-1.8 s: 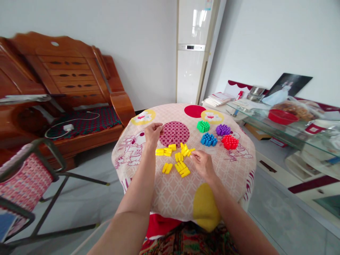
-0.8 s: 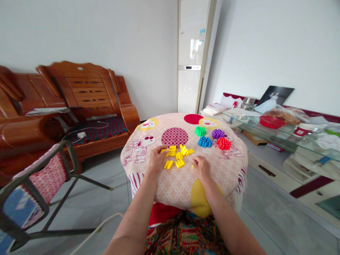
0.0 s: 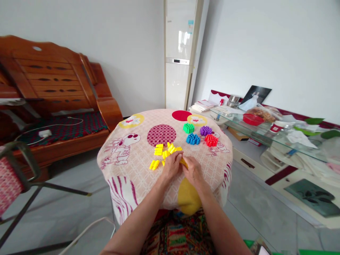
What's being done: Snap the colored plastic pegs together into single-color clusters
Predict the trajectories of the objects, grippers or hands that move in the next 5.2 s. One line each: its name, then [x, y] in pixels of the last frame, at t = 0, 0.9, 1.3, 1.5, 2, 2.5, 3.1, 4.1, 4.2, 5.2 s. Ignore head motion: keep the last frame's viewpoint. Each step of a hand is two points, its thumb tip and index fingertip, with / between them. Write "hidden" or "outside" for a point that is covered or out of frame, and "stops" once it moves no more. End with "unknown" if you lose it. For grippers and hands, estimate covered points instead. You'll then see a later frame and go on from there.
left hand: [180, 154]/[184, 153] [159, 152]/[159, 146] [164, 152]/[165, 146] [180, 150]/[185, 147] [193, 151]/[197, 145] [196, 153]/[197, 145] [167, 141]/[166, 139] [173, 156]/[179, 148] [175, 154]/[181, 146] [191, 153]/[194, 152]
right hand: [184, 164]/[179, 156] [201, 153]/[199, 147] [202, 152]/[200, 147] [205, 151]/[204, 145] [200, 153]/[199, 146] stops

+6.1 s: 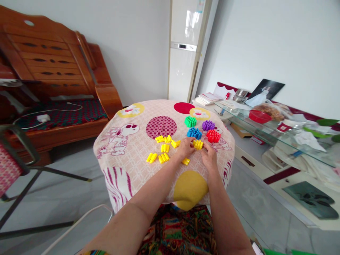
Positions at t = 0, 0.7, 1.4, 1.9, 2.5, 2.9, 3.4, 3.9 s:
yellow peg piece: [159, 139] [161, 137] [191, 144] hidden hidden hidden hidden hidden
yellow peg piece: [168, 139] [168, 139] [168, 139] [173, 136] [180, 132] [191, 135] [193, 141] hidden
left hand: [194, 149]/[196, 140] [161, 140]/[160, 136] [192, 149]/[192, 140] [177, 136]/[177, 131] [178, 135]/[178, 131] [187, 137]/[189, 133] [191, 137]/[194, 139] [180, 136]/[183, 132]

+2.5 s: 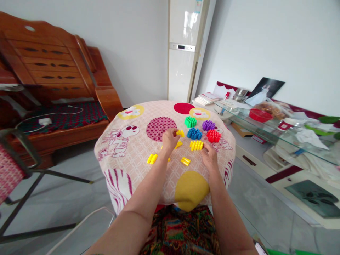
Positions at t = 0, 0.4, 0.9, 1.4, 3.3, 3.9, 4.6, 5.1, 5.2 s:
yellow peg piece: [180, 133] [191, 135] [193, 141] hidden hidden hidden hidden hidden hidden
yellow peg piece: [165, 149] [165, 149] [165, 149] [165, 149] [197, 151] [197, 149] hidden hidden hidden
yellow peg piece: [174, 144] [174, 144] [174, 144] [174, 144] [174, 144] [174, 144] [174, 140] [185, 146] [186, 145]
left hand: [178, 136]/[178, 131] [188, 137]/[189, 133] [191, 137]/[194, 139] [180, 136]/[183, 133] [193, 153]/[195, 150] [194, 151]/[195, 148] [176, 143]/[177, 137] [183, 146]/[187, 143] [183, 147]/[187, 144]

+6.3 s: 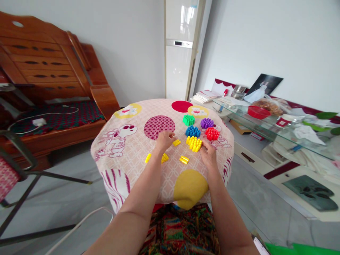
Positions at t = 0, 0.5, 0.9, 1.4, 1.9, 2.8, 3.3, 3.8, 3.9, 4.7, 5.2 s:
yellow peg piece: [184, 159] [184, 159] [184, 159] [184, 159] [184, 159] [184, 159] [184, 159] [184, 159] [184, 159] [188, 148] [189, 148]
yellow peg piece: [148, 158] [148, 158] [148, 158] [150, 159] [163, 147] [181, 143] [185, 142] hidden hidden hidden hidden
yellow peg piece: [176, 142] [181, 140] [188, 141] hidden hidden hidden hidden hidden hidden hidden hidden
left hand: [174, 138]/[174, 136] [180, 143]/[179, 141] [188, 144]/[186, 141] [162, 152]/[161, 145] [166, 151]/[167, 142] [180, 147]/[182, 141] [184, 147]/[187, 136] [178, 153]/[181, 149] [181, 160]/[184, 156] [184, 149]/[191, 148] [185, 146]/[192, 146]

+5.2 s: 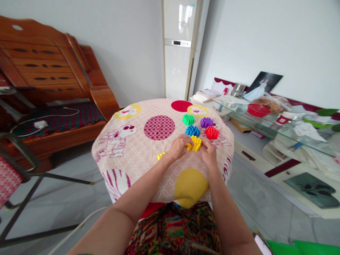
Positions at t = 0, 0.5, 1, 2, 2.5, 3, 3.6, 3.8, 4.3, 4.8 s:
green peg cluster: [188, 120] [188, 120] [188, 120] [188, 120] [188, 120] [188, 120] [184, 118] [187, 121] [171, 125] [171, 125]
blue peg cluster: [192, 131] [192, 131] [192, 131] [192, 131] [192, 131] [186, 125] [165, 129] stops
purple peg cluster: [207, 123] [207, 123] [207, 123] [207, 123] [207, 123] [207, 123] [207, 123] [207, 123] [207, 123] [199, 126]
yellow peg cluster: [195, 143] [192, 143] [193, 143] [191, 142] [184, 138] [160, 129] stops
yellow peg piece: [160, 156] [163, 158] [187, 151] hidden hidden hidden hidden hidden hidden hidden
left hand: [185, 145]/[192, 145] [165, 156]/[164, 153] [185, 150]/[188, 149] [175, 131]/[179, 130] [161, 127]/[163, 128] [156, 121]/[158, 127] [156, 120]/[158, 120] stops
right hand: [200, 147]/[198, 139] [201, 147]/[198, 140] [201, 147]/[198, 139] [201, 149]/[199, 140] [188, 149]/[192, 134] [181, 126]/[182, 118] [182, 118]/[183, 113] [186, 116]/[188, 114] [175, 119]/[173, 114] [195, 119]/[197, 118]

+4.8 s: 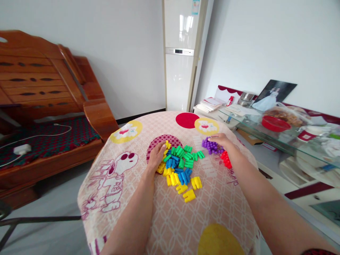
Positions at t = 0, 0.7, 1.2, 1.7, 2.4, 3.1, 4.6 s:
green peg cluster: [184, 155] [184, 155] [178, 150] [170, 151] [171, 148] [173, 149] [169, 149]
blue peg cluster: [179, 169] [179, 169] [179, 173] [173, 174] [169, 174] [165, 169] [165, 165]
purple peg cluster: [212, 147] [188, 162] [187, 167] [183, 172] [181, 171] [184, 163] [187, 167]
red peg cluster: [226, 159] [230, 158] [190, 152] [181, 151] [183, 152] [183, 153] [192, 158]
yellow peg cluster: [175, 179] [175, 179] [175, 179] [172, 183] [170, 182] [169, 180] [176, 172]
left hand: [164, 145]/[166, 142] [158, 146]/[158, 144] [168, 150]/[167, 143] [162, 140]/[165, 135] [163, 149]/[164, 146] [156, 149]/[156, 147] [156, 147]/[160, 147]
right hand: [207, 139]/[209, 137] [232, 149]/[234, 148] [189, 151]/[190, 142] [182, 155]/[178, 145] [190, 179]/[185, 160] [173, 138]/[176, 140] [190, 141]/[189, 136]

